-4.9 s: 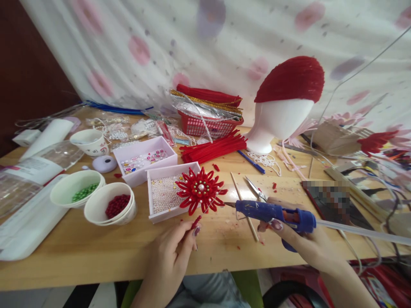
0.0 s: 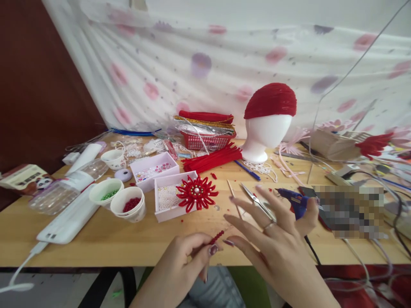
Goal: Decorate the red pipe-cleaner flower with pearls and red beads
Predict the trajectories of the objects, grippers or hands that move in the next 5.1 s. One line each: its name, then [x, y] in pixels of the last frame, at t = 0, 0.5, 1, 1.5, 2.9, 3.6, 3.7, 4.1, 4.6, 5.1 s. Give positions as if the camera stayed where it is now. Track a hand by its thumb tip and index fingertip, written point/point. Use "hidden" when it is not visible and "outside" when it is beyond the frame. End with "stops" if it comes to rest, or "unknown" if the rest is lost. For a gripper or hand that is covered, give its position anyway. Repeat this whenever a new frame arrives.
short strand of red beads: [217, 237] [214, 237] [210, 238] [206, 229] [180, 190] [180, 192] [180, 191] [180, 192] hidden hidden
thin toothpick-like pin: hidden hidden [216, 237] [217, 229] [221, 176] hidden hidden hidden hidden hidden
left hand: [218, 242]/[220, 260] [213, 248]/[213, 271] [209, 236]/[217, 243] [206, 229]/[214, 232] [175, 209]/[181, 193] [175, 210]/[182, 194] [175, 210]/[182, 195] stops

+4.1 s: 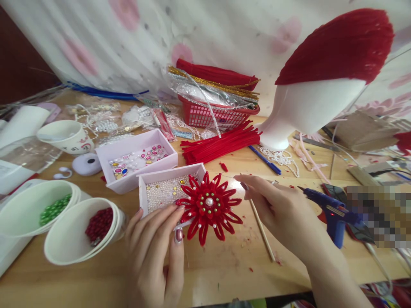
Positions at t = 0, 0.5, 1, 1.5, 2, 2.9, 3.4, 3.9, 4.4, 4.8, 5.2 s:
left hand: [173, 234]/[184, 212] [173, 234]/[184, 212] [173, 233]/[185, 215] [171, 234]/[184, 217] [172, 234]/[186, 218] [172, 233]/[185, 219] [172, 234]/[185, 219] stops
right hand: [252, 189]/[236, 182] [250, 187]/[234, 180] [256, 191]/[242, 185] [259, 194]/[244, 186] [258, 193]/[243, 185] [254, 190]/[239, 183] [253, 189]/[237, 183] [265, 195]/[254, 182] [270, 197]/[256, 191] [266, 198]/[240, 182] [252, 188]/[238, 183]

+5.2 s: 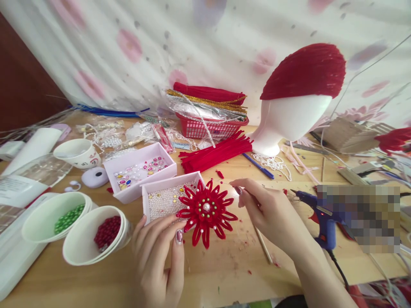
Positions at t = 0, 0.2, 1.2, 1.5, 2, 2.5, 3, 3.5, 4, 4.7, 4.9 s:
right hand: [244, 192]/[231, 188] [245, 192]/[235, 191] [234, 188]/[229, 192] [233, 188]/[229, 194] [235, 191]/[230, 193] [236, 190]/[230, 193] [242, 193]/[236, 197] stops

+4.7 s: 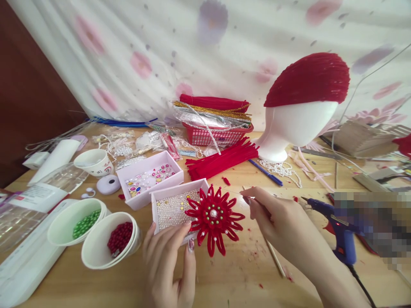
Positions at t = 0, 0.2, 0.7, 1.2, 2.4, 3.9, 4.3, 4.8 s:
thin toothpick-like pin: hidden hidden hidden hidden [226, 178] [247, 189] [235, 188] hidden
left hand: [182, 245]/[190, 227] [183, 245]/[191, 228] [187, 225]/[177, 202] [200, 206]/[188, 183] [205, 210]/[198, 186] [207, 207]/[204, 186] [206, 208]/[205, 187] [204, 207]/[200, 192]
right hand: [251, 199]/[243, 202] [250, 199]/[243, 203] [251, 201]/[243, 203] [255, 201]/[247, 203] [240, 189]/[234, 182] [275, 208]/[259, 199] [266, 211]/[239, 191] [264, 214]/[238, 195]

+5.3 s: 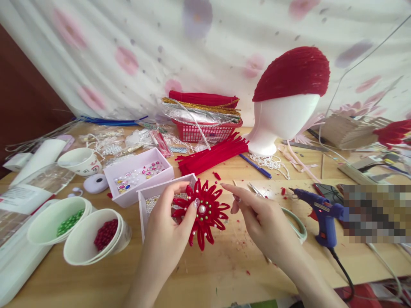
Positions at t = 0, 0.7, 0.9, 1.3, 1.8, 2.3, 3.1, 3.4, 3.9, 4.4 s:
thin toothpick-like pin: hidden hidden hidden hidden [225, 168] [211, 174] [215, 169] [220, 166] [234, 181] hidden
right hand: [244, 203]/[221, 187] [243, 205]/[221, 189] [246, 205]/[224, 190] [250, 208]/[228, 193] [243, 182]/[231, 176] [227, 185]/[216, 182] [228, 180]/[217, 178] [232, 179]/[223, 173] [250, 192]/[245, 190] [255, 204]/[231, 186]

